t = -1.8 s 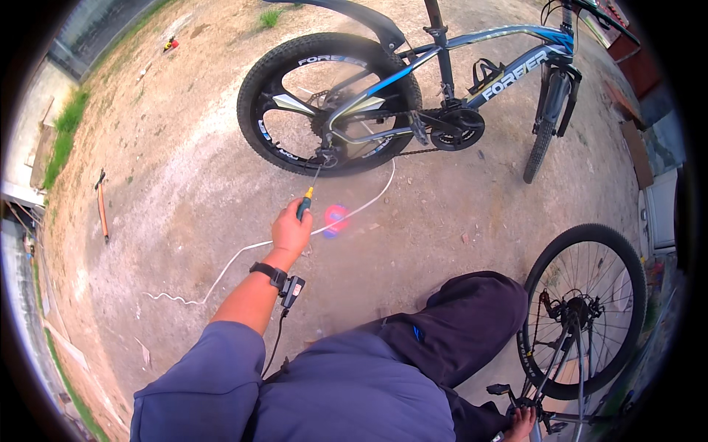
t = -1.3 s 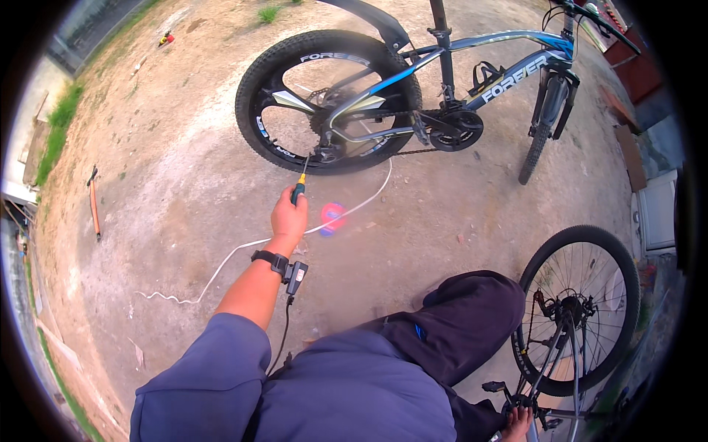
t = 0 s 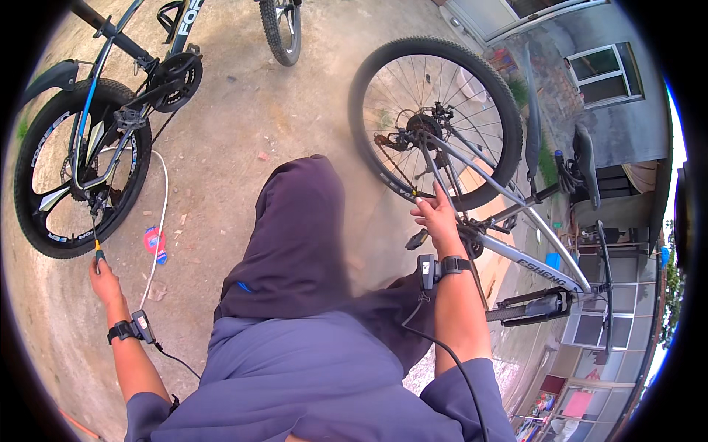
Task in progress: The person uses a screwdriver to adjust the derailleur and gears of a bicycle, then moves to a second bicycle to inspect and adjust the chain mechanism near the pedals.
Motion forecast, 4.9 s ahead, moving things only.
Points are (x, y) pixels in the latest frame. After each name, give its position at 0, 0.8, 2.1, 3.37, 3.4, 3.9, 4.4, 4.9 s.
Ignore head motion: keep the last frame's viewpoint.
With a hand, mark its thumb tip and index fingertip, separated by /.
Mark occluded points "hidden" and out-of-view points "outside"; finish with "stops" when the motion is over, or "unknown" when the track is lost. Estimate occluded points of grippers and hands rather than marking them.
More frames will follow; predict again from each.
green and yellow screwdriver: (98, 250) (96, 253) (106, 264) (127, 246) (128, 246) (116, 227) (127, 160) (283, 90)
left hand: (100, 258)/(97, 256) (99, 262)/(96, 260) (111, 273)/(104, 272) (133, 255)/(127, 254) (134, 255)/(127, 254) (125, 245)/(117, 244) (113, 189)/(103, 180) (263, 84)/(257, 61)
right hand: (418, 200)/(435, 185) (394, 181)/(415, 166) (402, 159)/(419, 144) (433, 154)/(445, 141) (434, 154)/(446, 140) (455, 174)/(468, 157) (452, 216)/(466, 207) (466, 271)/(481, 258)

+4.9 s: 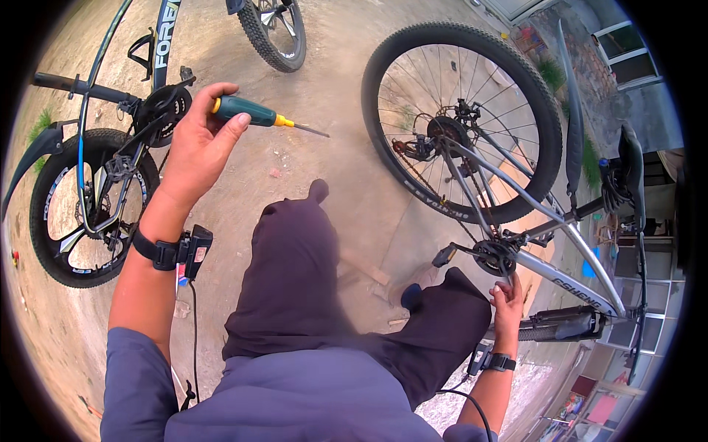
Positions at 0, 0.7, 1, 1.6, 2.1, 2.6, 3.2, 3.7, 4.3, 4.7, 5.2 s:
green and yellow screwdriver: (271, 118) (399, 85) stops
left hand: (246, 117)/(237, 90) (405, 57)/(395, 39) (403, 58)/(391, 42) (403, 67)/(392, 51) (408, 66)/(397, 51) (400, 63)/(390, 48) (405, 66)/(391, 52) (402, 66)/(397, 50) (410, 61)/(392, 47) (404, 60)/(393, 44) (404, 57)/(399, 44)
right hand: (496, 289)/(514, 272) (487, 332)/(506, 315) (488, 332)/(507, 314) (488, 329)/(506, 311) (488, 328)/(506, 310) stops

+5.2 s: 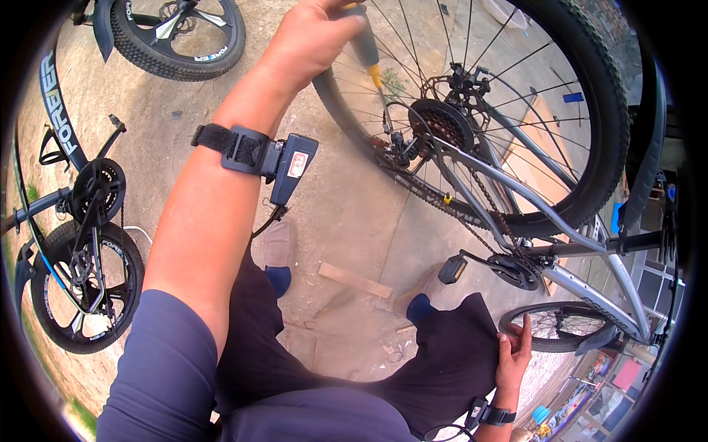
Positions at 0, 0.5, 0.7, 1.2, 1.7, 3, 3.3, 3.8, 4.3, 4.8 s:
green and yellow screwdriver: (373, 67) (376, 67) (377, 67) (374, 67) (374, 66) (373, 66) (374, 65) (373, 66) (321, 19) (193, 192)
left hand: (367, 19)/(359, 2) (372, 10)/(370, 1) (372, 8)/(373, 1) outside (369, 2)/outside outside outside (363, 8)/outside outside (187, 187)/(181, 166)

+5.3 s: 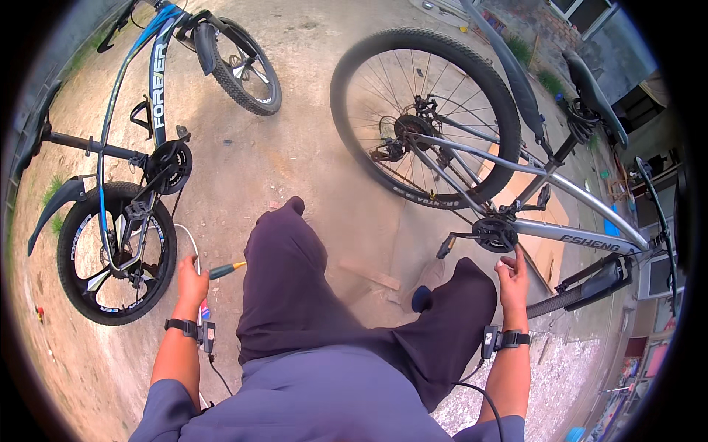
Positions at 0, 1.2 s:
left hand: (203, 272)/(194, 257) (175, 234)/(174, 231)
right hand: (500, 264)/(516, 246) (562, 169)/(577, 161)

